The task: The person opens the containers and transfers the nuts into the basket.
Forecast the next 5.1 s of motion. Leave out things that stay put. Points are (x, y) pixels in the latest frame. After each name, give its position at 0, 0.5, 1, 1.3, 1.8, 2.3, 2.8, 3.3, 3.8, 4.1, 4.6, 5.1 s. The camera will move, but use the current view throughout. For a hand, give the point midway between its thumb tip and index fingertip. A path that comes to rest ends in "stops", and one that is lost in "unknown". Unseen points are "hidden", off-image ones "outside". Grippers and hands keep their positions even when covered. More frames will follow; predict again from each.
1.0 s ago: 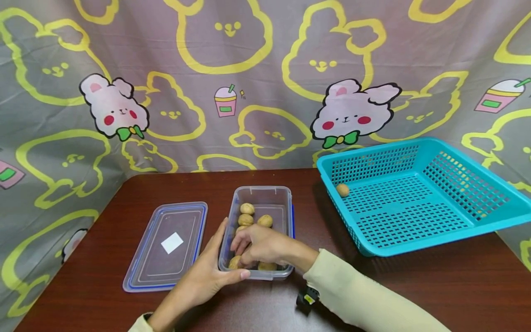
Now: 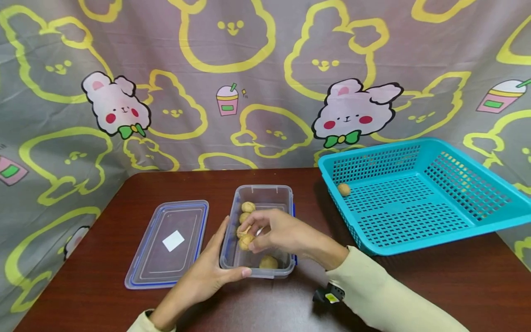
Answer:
walnut: (246, 242) (289, 208) (335, 171) (346, 159) (356, 167) (359, 183) (357, 187) stops
right hand: (246, 243) (286, 209) (333, 171) (345, 158) (354, 165) (355, 182) (354, 187) (357, 173) (330, 177) (305, 201) (269, 230) (249, 245)

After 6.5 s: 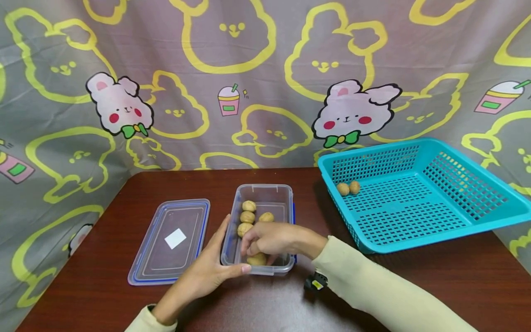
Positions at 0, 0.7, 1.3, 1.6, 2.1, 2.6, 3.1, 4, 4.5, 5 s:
walnut: (256, 260) (249, 249) (265, 217) (298, 191) (345, 170) (359, 169) (367, 180) (369, 192) stops
right hand: (246, 259) (245, 251) (261, 214) (293, 190) (341, 167) (356, 166) (365, 175) (368, 187) (374, 177) (355, 162)

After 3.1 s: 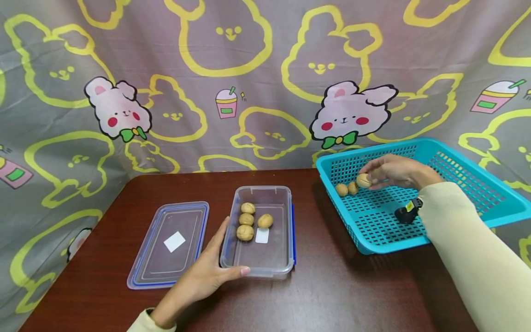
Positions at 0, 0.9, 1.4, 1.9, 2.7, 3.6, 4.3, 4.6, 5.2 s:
walnut: (364, 181) (367, 193) stops
right hand: (363, 176) (367, 188) (372, 177) (353, 162) (289, 207) (251, 230) (245, 236) (244, 238) (241, 244)

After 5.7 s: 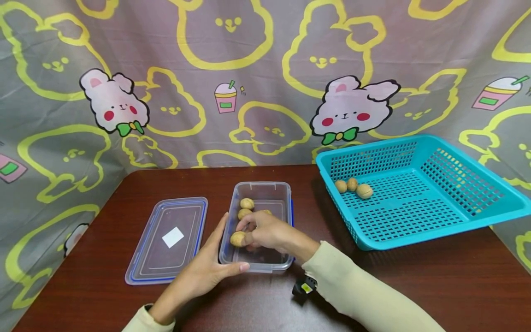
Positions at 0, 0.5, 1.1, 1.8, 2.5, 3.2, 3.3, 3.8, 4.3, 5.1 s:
walnut: (240, 239) (244, 227) (290, 198) (350, 171) (366, 178) (381, 187) (381, 189) (380, 192) stops
right hand: (238, 241) (244, 228) (289, 198) (351, 170) (366, 178) (379, 184) (378, 186) (378, 189) (386, 176) (354, 168)

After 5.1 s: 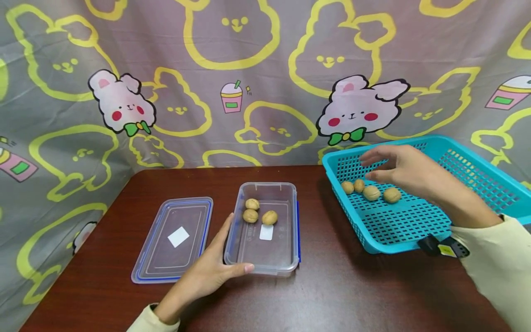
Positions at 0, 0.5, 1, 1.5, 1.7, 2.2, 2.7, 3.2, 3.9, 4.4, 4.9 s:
walnut: (270, 218) (270, 218) (270, 218) (270, 218) (270, 218) (264, 218) (262, 220) (262, 220) (265, 215) (286, 207) (331, 185)
right hand: (361, 169) (319, 194) (282, 208) (263, 206) (258, 208) (256, 214) (258, 219) (259, 222) (264, 215) (282, 209) (326, 185)

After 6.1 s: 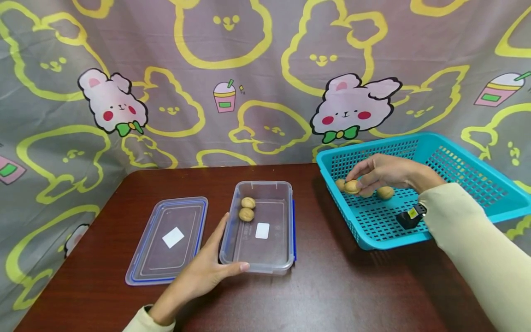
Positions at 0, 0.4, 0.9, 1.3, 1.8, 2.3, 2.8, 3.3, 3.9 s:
walnut: (353, 186) (353, 199) (362, 225) stops
right hand: (351, 184) (352, 195) (352, 199) (351, 198) (353, 177) (334, 174) (296, 189) (264, 196) (250, 207)

